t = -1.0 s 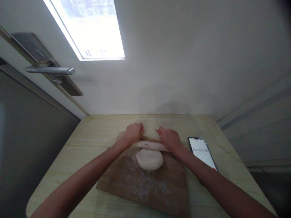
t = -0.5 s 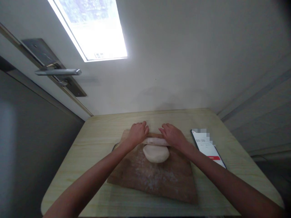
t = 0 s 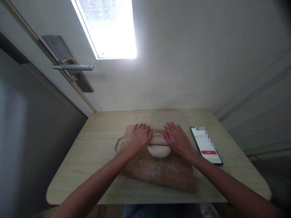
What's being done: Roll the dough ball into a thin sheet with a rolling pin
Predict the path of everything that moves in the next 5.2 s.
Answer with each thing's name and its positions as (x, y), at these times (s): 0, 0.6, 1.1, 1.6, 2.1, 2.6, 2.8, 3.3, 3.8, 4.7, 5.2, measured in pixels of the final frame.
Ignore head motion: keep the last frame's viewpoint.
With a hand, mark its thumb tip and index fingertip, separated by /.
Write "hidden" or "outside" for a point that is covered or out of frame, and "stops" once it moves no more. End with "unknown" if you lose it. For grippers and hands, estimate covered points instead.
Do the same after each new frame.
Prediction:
wooden rolling pin: (159, 140) (161, 147) (162, 151) (163, 156) (165, 155) (187, 134) (190, 135) (185, 138) (167, 145) (162, 144) (161, 144)
flattened round of dough: (159, 145) (159, 149) (158, 151) (158, 153) (159, 152) (160, 152) (160, 152) (158, 148) stops
left hand: (151, 131)/(150, 129) (151, 143)/(149, 133) (152, 151)/(148, 138) (153, 160)/(147, 143) (135, 142)/(138, 133) (163, 144)/(159, 144) (164, 142)/(154, 144) (151, 143)/(150, 143) (137, 125)/(138, 123) (154, 132)/(150, 133) (154, 133)/(150, 133)
right hand: (163, 133)/(165, 127) (166, 143)/(166, 133) (166, 150)/(167, 137) (166, 158)/(167, 142) (169, 160)/(165, 147) (190, 138)/(188, 141) (193, 141)/(192, 145) (186, 142)/(183, 144) (170, 148)/(170, 145) (163, 137)/(167, 130) unknown

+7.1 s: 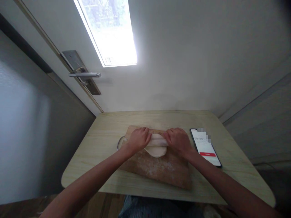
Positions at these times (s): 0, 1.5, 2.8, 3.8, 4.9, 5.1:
wooden rolling pin: (159, 143) (158, 138) (157, 134) (157, 136) (157, 150) (157, 151)
left hand: (151, 135)/(148, 134) (149, 125)/(148, 119) (151, 118)/(149, 116) (150, 123)/(147, 125) (148, 149)/(145, 136) (149, 152)/(144, 139)
right hand: (164, 133)/(167, 137) (161, 127)/(163, 121) (161, 122)/(164, 117) (161, 126)/(163, 121) (162, 148)/(163, 135) (162, 152)/(163, 139)

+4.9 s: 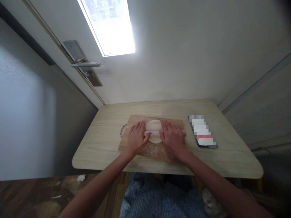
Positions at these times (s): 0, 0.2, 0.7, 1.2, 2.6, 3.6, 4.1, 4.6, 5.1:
wooden rolling pin: (156, 134) (156, 135) (157, 133) (157, 128) (156, 122) (156, 120) (155, 121) (154, 128) (157, 129)
left hand: (149, 133)/(145, 123) (149, 136)/(144, 125) (150, 131)/(146, 122) (150, 121)/(147, 117) (150, 110)/(145, 116) (151, 106)/(147, 109) (148, 109)/(146, 111) (145, 123)/(143, 117) (130, 123)/(133, 120)
right hand: (161, 132)/(162, 121) (161, 135)/(162, 124) (161, 129)/(162, 119) (157, 120)/(163, 119) (158, 111)/(164, 117) (157, 109)/(163, 115) (156, 112)/(160, 115) (152, 125)/(156, 116) (158, 132)/(158, 130)

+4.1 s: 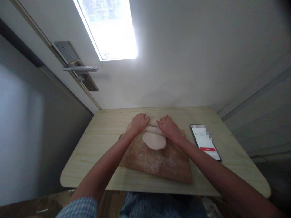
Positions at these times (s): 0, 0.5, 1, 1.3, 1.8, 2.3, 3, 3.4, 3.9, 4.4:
wooden rolling pin: (156, 130) (155, 139) (158, 142) (175, 129) (181, 139) (171, 141) (167, 146) (164, 146) stops
flattened round of dough: (155, 139) (153, 140) (154, 141) (154, 141) (154, 141) (167, 159) (166, 153) stops
left hand: (148, 117)/(145, 119) (145, 135)/(143, 127) (129, 136)/(131, 131) (139, 134)/(139, 139) (144, 141)/(143, 139) (171, 188)/(167, 176) (158, 142)/(157, 142) (156, 139)/(153, 139) (154, 143)/(151, 135) (154, 140)/(151, 132)
right hand: (157, 122)/(160, 124) (152, 137)/(156, 126) (159, 145)/(159, 142) (175, 129)/(175, 131) (181, 134)/(180, 138) (175, 141)/(174, 143) (169, 140)/(168, 134) (165, 136)/(167, 132) (164, 139)/(166, 132) (167, 135)/(166, 130)

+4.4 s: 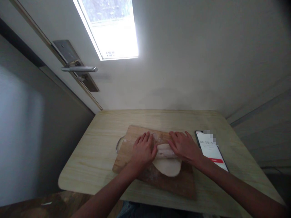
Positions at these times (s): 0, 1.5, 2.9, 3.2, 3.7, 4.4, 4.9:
wooden rolling pin: (166, 154) (164, 143) (164, 144) (165, 148) (165, 157) (165, 157) (166, 154)
wooden cutting board with metal handle: (156, 159) (158, 160) (157, 164) stops
left hand: (155, 145)/(153, 136) (154, 128)/(152, 129) (154, 125)/(152, 128) (157, 130)/(156, 128) (154, 145)/(153, 134) (157, 145)/(160, 135) (156, 144)/(160, 134)
right hand: (169, 141)/(169, 135) (167, 126)/(172, 131) (168, 126)/(170, 130) (169, 132)/(170, 135) (174, 146)/(174, 140) (177, 149)/(175, 144) (177, 146)/(176, 144)

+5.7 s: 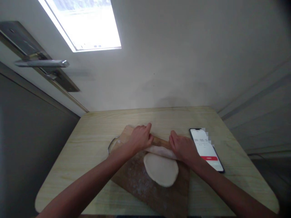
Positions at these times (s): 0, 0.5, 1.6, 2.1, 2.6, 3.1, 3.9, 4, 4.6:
wooden rolling pin: (161, 152) (162, 149) (196, 155) (189, 159) (186, 152) (184, 147) (180, 147) (176, 151) (158, 158)
flattened round of dough: (161, 168) (160, 167) (163, 163) (161, 176) (158, 171) (160, 162) (156, 166) stops
left hand: (150, 135)/(150, 131) (154, 129)/(151, 126) (166, 171)/(161, 170) (166, 171)/(165, 153) (177, 163)/(170, 144) (171, 144)/(165, 138) (161, 153)/(160, 144) (152, 146)/(150, 136) (148, 146)/(146, 144)
right hand: (170, 138)/(172, 139) (169, 134)/(171, 137) (193, 155)/(193, 159) (184, 157)/(188, 162) (183, 152)/(186, 157) (179, 143)/(181, 148) (175, 146)/(175, 147) (171, 151)/(170, 148) (163, 146)/(161, 139)

